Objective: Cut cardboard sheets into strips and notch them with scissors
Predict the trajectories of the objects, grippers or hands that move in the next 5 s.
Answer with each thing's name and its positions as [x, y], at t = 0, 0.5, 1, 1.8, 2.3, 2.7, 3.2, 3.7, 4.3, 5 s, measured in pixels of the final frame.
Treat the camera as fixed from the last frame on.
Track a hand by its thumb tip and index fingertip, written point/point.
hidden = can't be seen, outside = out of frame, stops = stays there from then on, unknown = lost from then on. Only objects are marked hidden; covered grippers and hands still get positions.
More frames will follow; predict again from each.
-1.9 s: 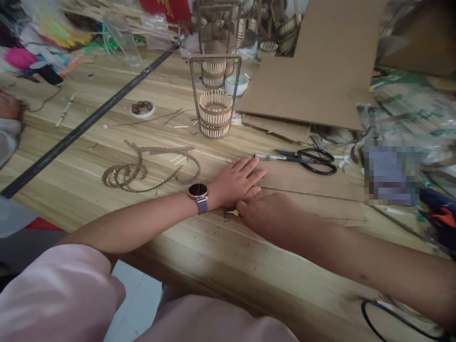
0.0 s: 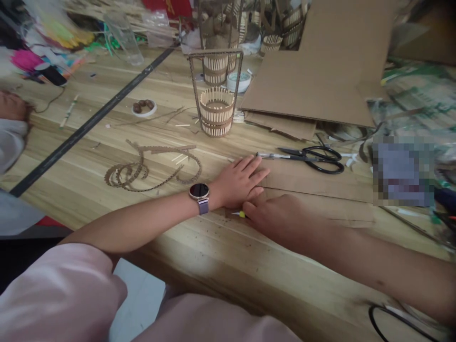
yellow and black utility knife: [244, 215] [240, 214] [251, 216] [341, 221] [337, 171] [341, 175] stops
cardboard piece with rounded corners and printed back: [306, 203] [306, 203] [308, 202] [280, 205] [283, 200] [283, 199] [285, 193] [312, 189] [302, 179] [304, 180]
left hand: [261, 189]/[266, 170] [260, 188]/[266, 170] [260, 189]/[266, 171] [260, 188]/[265, 170] [257, 170]/[262, 163] [259, 232]/[264, 184] [248, 205]/[259, 195] [267, 164]/[258, 165] [269, 145]/[255, 148] [257, 141]/[258, 147]
right hand: [261, 211]/[254, 209] [260, 208]/[254, 212] [277, 212]/[262, 217] [344, 219]/[336, 215] [333, 178]/[334, 170] [317, 229]/[304, 192] [315, 225]/[304, 197] [390, 194]/[371, 203] [370, 168]/[356, 174] [389, 173]/[377, 179]

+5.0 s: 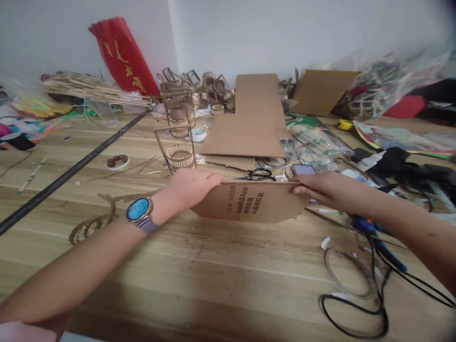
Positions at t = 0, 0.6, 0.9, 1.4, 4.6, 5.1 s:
yellow and black utility knife: [273, 193] [273, 193] [273, 193] [273, 193] [252, 255] [288, 243]
cardboard piece with rounded corners and printed back: [248, 201] [247, 201] [248, 206] [245, 230] [234, 229] [233, 230]
left hand: [209, 179]/[212, 183] [212, 177]/[212, 182] [205, 183]/[214, 187] [195, 246]/[219, 237] [212, 243]/[220, 225] [212, 243]/[220, 225]
right hand: [290, 187]/[291, 192] [294, 185]/[297, 192] [310, 196]/[293, 198] [307, 278]/[285, 242] [276, 255]/[259, 256] unknown

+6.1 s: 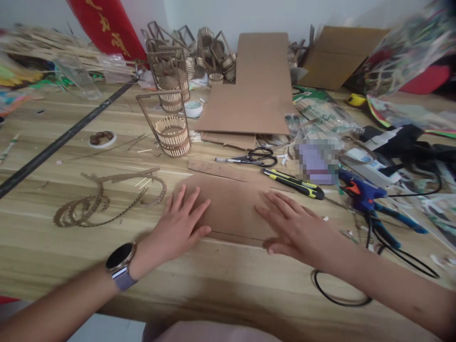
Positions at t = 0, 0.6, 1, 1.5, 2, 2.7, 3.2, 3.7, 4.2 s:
yellow and black utility knife: [294, 184] [294, 184] [294, 184] [294, 184] [294, 184] [294, 184] [330, 202] [387, 278] [357, 285]
cardboard piece with rounded corners and printed back: [232, 208] [237, 223] [239, 193] [240, 189] [240, 206] [227, 221] stops
left hand: [206, 225]/[208, 203] [175, 224]/[201, 215] [207, 185]/[211, 186] [225, 181]/[203, 175] [209, 216]/[208, 207] [202, 269]/[222, 246] [200, 263]/[222, 248] [202, 258]/[219, 246] [203, 258]/[220, 247]
right hand: [266, 241]/[258, 209] [317, 242]/[285, 228] [271, 186]/[273, 198] [264, 181]/[272, 173] [290, 224]/[262, 207] [291, 203]/[279, 195] [319, 206]/[302, 210] [367, 273]/[354, 276] [347, 271]/[348, 306]

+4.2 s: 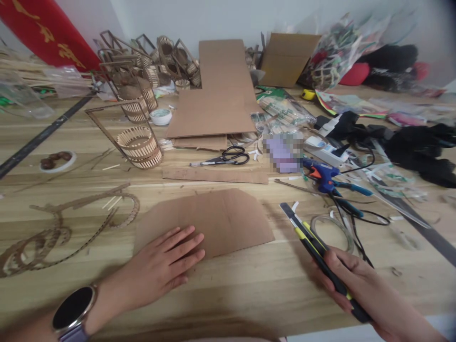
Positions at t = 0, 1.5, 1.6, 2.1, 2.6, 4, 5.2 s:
yellow and black utility knife: [322, 258] [288, 225] [287, 225] [287, 228] [290, 240] [287, 233] [283, 230]
cardboard piece with rounded corners and printed back: [205, 224] [196, 209] [194, 208] [195, 208] [195, 208] [194, 205] [200, 225]
left hand: [187, 270]/[204, 254] [238, 244]/[232, 230] [244, 243]/[250, 220] unknown
right hand: [315, 248]/[323, 280] [298, 230]/[278, 211] [297, 229]/[277, 213] [299, 229]/[276, 217] [302, 250]/[280, 229] [292, 240]/[277, 220] [286, 235]/[275, 216]

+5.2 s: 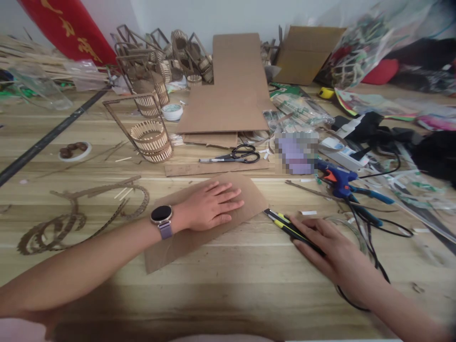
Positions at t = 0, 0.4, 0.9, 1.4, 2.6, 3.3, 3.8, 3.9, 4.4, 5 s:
yellow and black utility knife: [294, 232] [287, 232] [286, 236] [287, 232] [274, 240] [266, 244] [265, 246] [268, 243] [270, 239] [265, 243]
right hand: [295, 238]/[284, 217] [292, 241]/[280, 220] [289, 243]/[277, 222] [293, 239]/[277, 221] [282, 248]/[270, 228] [275, 257]/[265, 235] [271, 256]/[260, 235] [274, 251]/[262, 231] [278, 247]/[262, 225] [273, 251]/[258, 229]

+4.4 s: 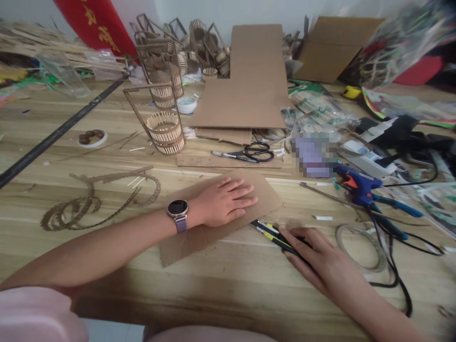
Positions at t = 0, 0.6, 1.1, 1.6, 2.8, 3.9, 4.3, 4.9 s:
yellow and black utility knife: [280, 241] [275, 245] [267, 247] [262, 251] [263, 250] [244, 260] [235, 267] [222, 274]
left hand: [245, 213]/[255, 200] [245, 213]/[256, 201] [244, 213]/[256, 201] [245, 212]/[255, 200] [217, 225]/[231, 209] stops
right hand: [288, 250]/[273, 226] [283, 254]/[269, 229] [279, 259]/[266, 237] [275, 266]/[263, 241] [273, 261]/[263, 236] [257, 276]/[246, 250] [246, 280]/[235, 255] [235, 286]/[223, 262]

